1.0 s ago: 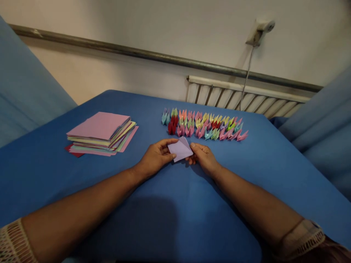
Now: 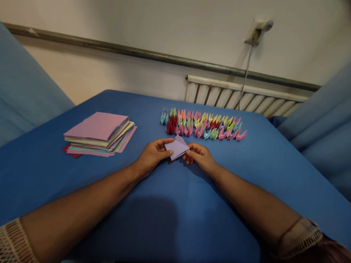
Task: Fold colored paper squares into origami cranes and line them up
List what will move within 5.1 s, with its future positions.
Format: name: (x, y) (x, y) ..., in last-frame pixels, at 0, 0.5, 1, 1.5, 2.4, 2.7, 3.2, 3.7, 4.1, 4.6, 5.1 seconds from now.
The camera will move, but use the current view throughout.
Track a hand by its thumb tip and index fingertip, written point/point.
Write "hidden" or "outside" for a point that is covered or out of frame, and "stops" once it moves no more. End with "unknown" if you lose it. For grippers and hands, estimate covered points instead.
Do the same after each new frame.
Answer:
lavender origami paper: (177, 148) (177, 148) (183, 152) (181, 155) (178, 154) (180, 156) (182, 156) (184, 155) (183, 154) (183, 151) (180, 153)
left hand: (175, 152)/(174, 140) (176, 152)/(174, 140) (180, 158)/(180, 145) (180, 158)/(178, 148) (173, 148)/(174, 148) (175, 150)/(173, 150) (178, 156)/(180, 154) (179, 163)/(180, 166) (178, 157)/(177, 160) (177, 154)/(174, 142) (177, 150)/(174, 152)
right hand: (185, 151)/(185, 154) (187, 148)/(186, 154) (183, 151)/(185, 153) (181, 155)/(183, 157) (186, 154)/(179, 151) (187, 152)/(183, 153) (186, 151)/(185, 153) (186, 148)/(186, 152) (182, 156)/(184, 152) (185, 151)/(188, 142) (182, 155)/(185, 144)

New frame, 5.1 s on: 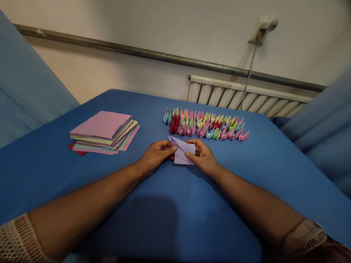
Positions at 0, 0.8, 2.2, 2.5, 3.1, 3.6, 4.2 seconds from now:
left hand: (179, 148)/(177, 151) (182, 150)/(178, 152) (189, 156)/(185, 153) (188, 156)/(185, 154) (188, 150)/(185, 143) (185, 149)/(184, 140) (182, 152)/(187, 145)
right hand: (185, 154)/(187, 143) (183, 155)/(188, 162) (196, 139)/(195, 141) (190, 142)/(193, 147) (194, 140)/(195, 144) (196, 138)/(196, 142) (200, 140)/(197, 139)

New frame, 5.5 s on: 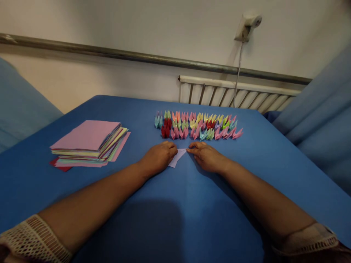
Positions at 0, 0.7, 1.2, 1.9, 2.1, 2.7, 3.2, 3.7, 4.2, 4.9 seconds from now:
left hand: (176, 154)/(175, 156) (176, 155)/(175, 157) (176, 156)/(177, 157) (168, 164)/(170, 162) (165, 165)/(167, 164) (169, 164)/(172, 163) (171, 165)/(173, 163) (170, 166)/(173, 162) (167, 163)/(175, 154) (173, 160)/(176, 154)
right hand: (196, 156)/(185, 152) (187, 157)/(183, 146) (186, 162)/(189, 149) (179, 168)/(178, 151) stops

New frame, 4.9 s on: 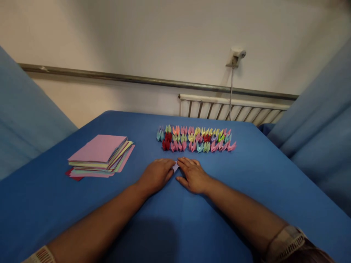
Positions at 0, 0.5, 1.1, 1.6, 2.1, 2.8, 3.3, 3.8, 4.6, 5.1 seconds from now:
lavender origami paper: (175, 167) (177, 163) (174, 159) (174, 165) (174, 164) (176, 165) (181, 160) (178, 164) (180, 164) (178, 166)
left hand: (173, 171)/(177, 166) (174, 174)/(177, 168) (174, 161)/(172, 159) (176, 163)/(174, 161) (175, 161)/(171, 160) (171, 162)/(168, 155) (175, 172)/(181, 163) (175, 170)/(174, 171) (178, 172)/(179, 172) (176, 173)/(177, 172)
right hand: (177, 178)/(176, 162) (178, 167)/(175, 165) (175, 165)/(177, 162) (176, 168)/(179, 165) (175, 170)/(178, 166) (182, 164)/(184, 161) (184, 162)/(186, 158) (185, 171)/(184, 168) (185, 168)/(184, 162) (185, 167)/(183, 161)

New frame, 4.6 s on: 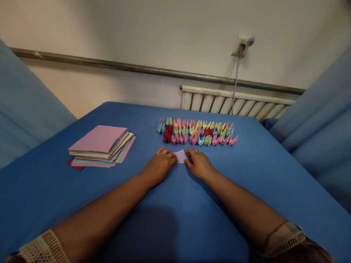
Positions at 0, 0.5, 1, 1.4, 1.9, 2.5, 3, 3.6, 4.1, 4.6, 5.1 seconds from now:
lavender origami paper: (180, 156) (178, 159) (176, 161) (177, 159) (179, 167) stops
left hand: (178, 164)/(179, 164) (176, 165)/(176, 164) (181, 176)/(176, 168) (178, 172)/(177, 168) (174, 170)/(176, 168) (179, 174)/(180, 172) (174, 162)/(175, 163) (171, 163)/(173, 164) (176, 167)/(174, 168) (177, 167)/(175, 167) (176, 164)/(174, 166)
right hand: (185, 161)/(184, 154) (185, 160)/(183, 154) (180, 170)/(177, 170) (184, 166)/(180, 165) (181, 167)/(182, 169) (182, 168)/(178, 163) (183, 166)/(181, 165) (182, 166)/(177, 163) (179, 170)/(177, 162) (178, 168)/(176, 162) (180, 162)/(178, 163)

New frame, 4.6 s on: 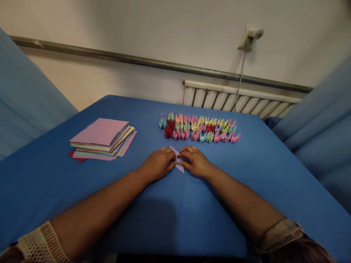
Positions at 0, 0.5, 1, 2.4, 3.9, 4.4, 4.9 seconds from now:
lavender origami paper: (178, 161) (179, 161) (177, 160) (176, 160) (177, 154) stops
left hand: (177, 162)/(175, 162) (176, 159)/(175, 161) (171, 156)/(170, 158) (176, 156)/(180, 151) (182, 160)/(181, 155) (180, 160)/(179, 150) (177, 149)/(177, 154)
right hand: (179, 163)/(177, 157) (180, 158)/(178, 158) (179, 155)/(181, 155) (183, 161)/(179, 156) (179, 155)/(183, 159) (180, 153)/(183, 158) (182, 153)/(181, 157)

